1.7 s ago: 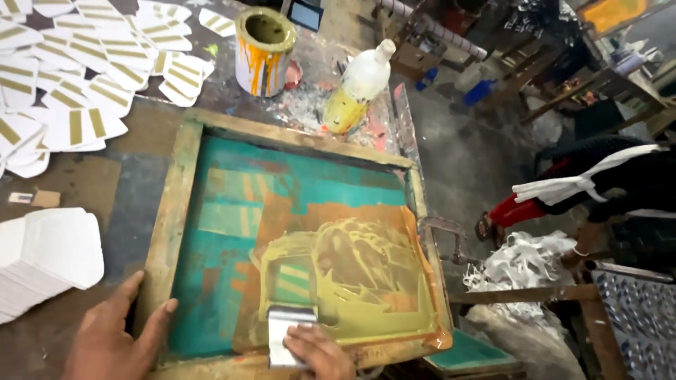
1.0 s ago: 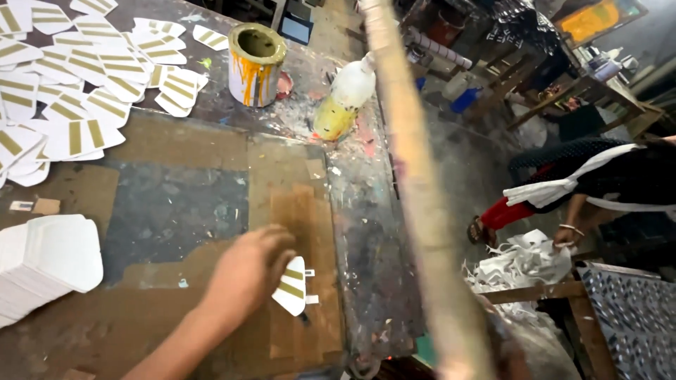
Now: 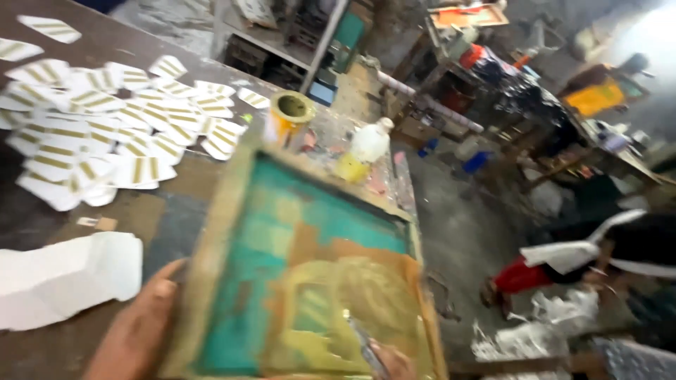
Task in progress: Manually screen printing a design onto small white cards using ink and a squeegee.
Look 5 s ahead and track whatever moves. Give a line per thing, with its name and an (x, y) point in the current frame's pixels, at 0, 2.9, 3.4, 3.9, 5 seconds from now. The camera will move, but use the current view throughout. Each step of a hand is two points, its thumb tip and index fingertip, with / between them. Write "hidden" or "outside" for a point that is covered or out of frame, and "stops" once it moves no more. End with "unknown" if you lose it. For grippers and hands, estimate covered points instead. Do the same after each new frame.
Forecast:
wooden screen printing frame with green mesh: (312, 269) hidden hidden (425, 254) (278, 272)
small white card: hidden (232, 311) (275, 306) (281, 306) hidden
left hand: (160, 293)/(182, 272) (254, 360)/(245, 307) outside/(294, 323) (279, 368)/(273, 302) (153, 333)/(123, 300)

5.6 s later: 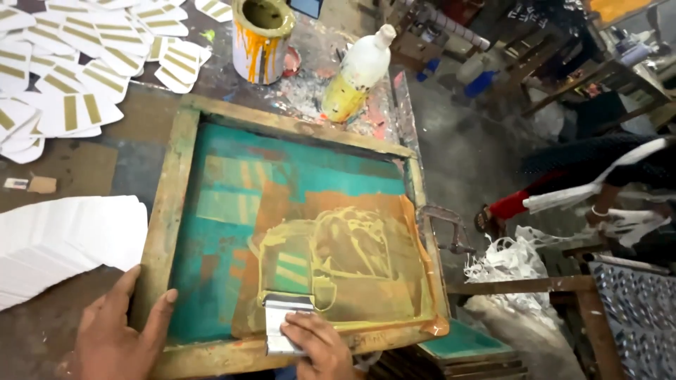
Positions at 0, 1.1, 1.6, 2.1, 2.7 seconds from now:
wooden screen printing frame with green mesh: (290, 230) hidden hidden (408, 200) (292, 222)
small metal squeegee: (287, 321) hidden hidden (472, 289) (323, 309)
small white card: hidden (104, 227) (272, 253) (313, 264) hidden
left hand: (170, 300)/(135, 271) (150, 249)/(116, 225) (309, 309)/(294, 254) (309, 321)/(295, 256) (166, 280)/(132, 248)

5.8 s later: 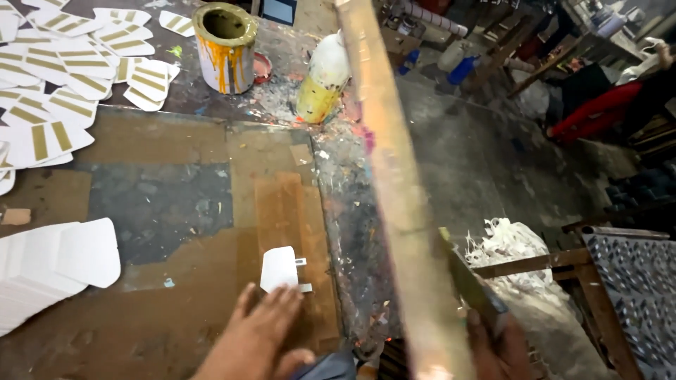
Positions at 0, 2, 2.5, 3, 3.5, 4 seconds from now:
wooden screen printing frame with green mesh: (407, 195) hidden hidden (403, 197) (279, 226) (274, 244)
small metal squeegee: (473, 287) hidden hidden (475, 284) (317, 313) (262, 288)
small white card: (279, 271) (202, 228) hidden hidden hidden hidden
small white card: hidden hidden (244, 272) (279, 270) hidden hidden
left hand: (307, 350)/(289, 285) (169, 243)/(165, 229) (292, 332)/(258, 281) (322, 354)/(304, 290) (100, 281)/(120, 263) (137, 317)/(103, 284)

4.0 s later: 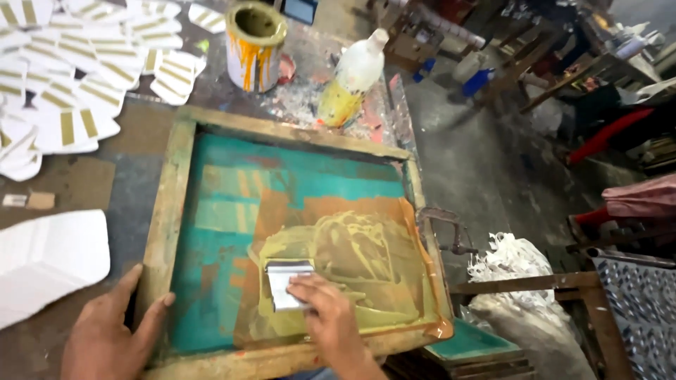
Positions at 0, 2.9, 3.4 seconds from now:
small metal squeegee: (289, 283) hidden (323, 321)
left hand: (166, 302)/(136, 268) (316, 341)/(302, 276) (160, 292)/(130, 269)

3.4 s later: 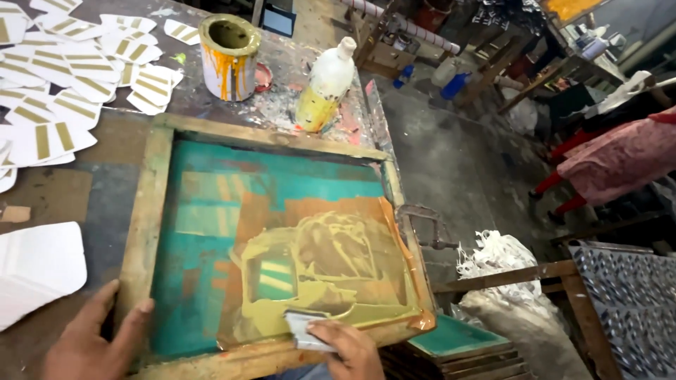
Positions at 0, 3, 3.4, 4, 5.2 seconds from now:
wooden screen printing frame with green mesh: (275, 243) hidden hidden (258, 239) (278, 245)
small metal squeegee: (308, 329) hidden hidden (392, 294) (268, 277)
small white card: hidden (272, 264) (290, 274) hidden hidden
left hand: (143, 307)/(114, 285) (307, 317)/(287, 264) (317, 356)/(300, 292) (88, 292)/(107, 272) (153, 315)/(114, 285)

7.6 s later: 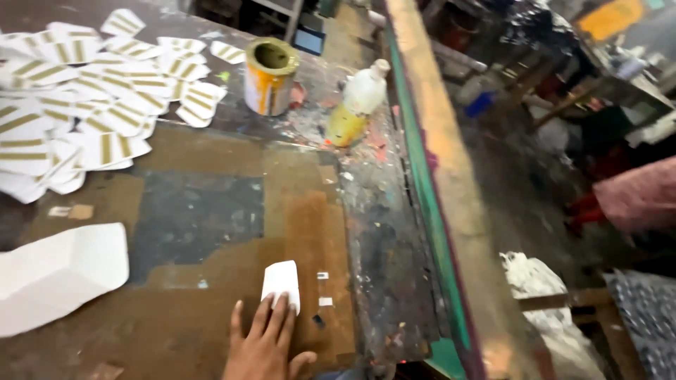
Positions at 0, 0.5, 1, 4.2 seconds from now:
wooden screen printing frame with green mesh: hidden hidden (369, 218) (416, 220)
small metal squeegee: hidden hidden (422, 285) (493, 324)
small white card: (281, 287) (299, 278) (310, 281) hidden
left hand: (312, 351)/(289, 303) (338, 362)/(321, 299) (264, 302)/(256, 244) (337, 356)/(322, 291)

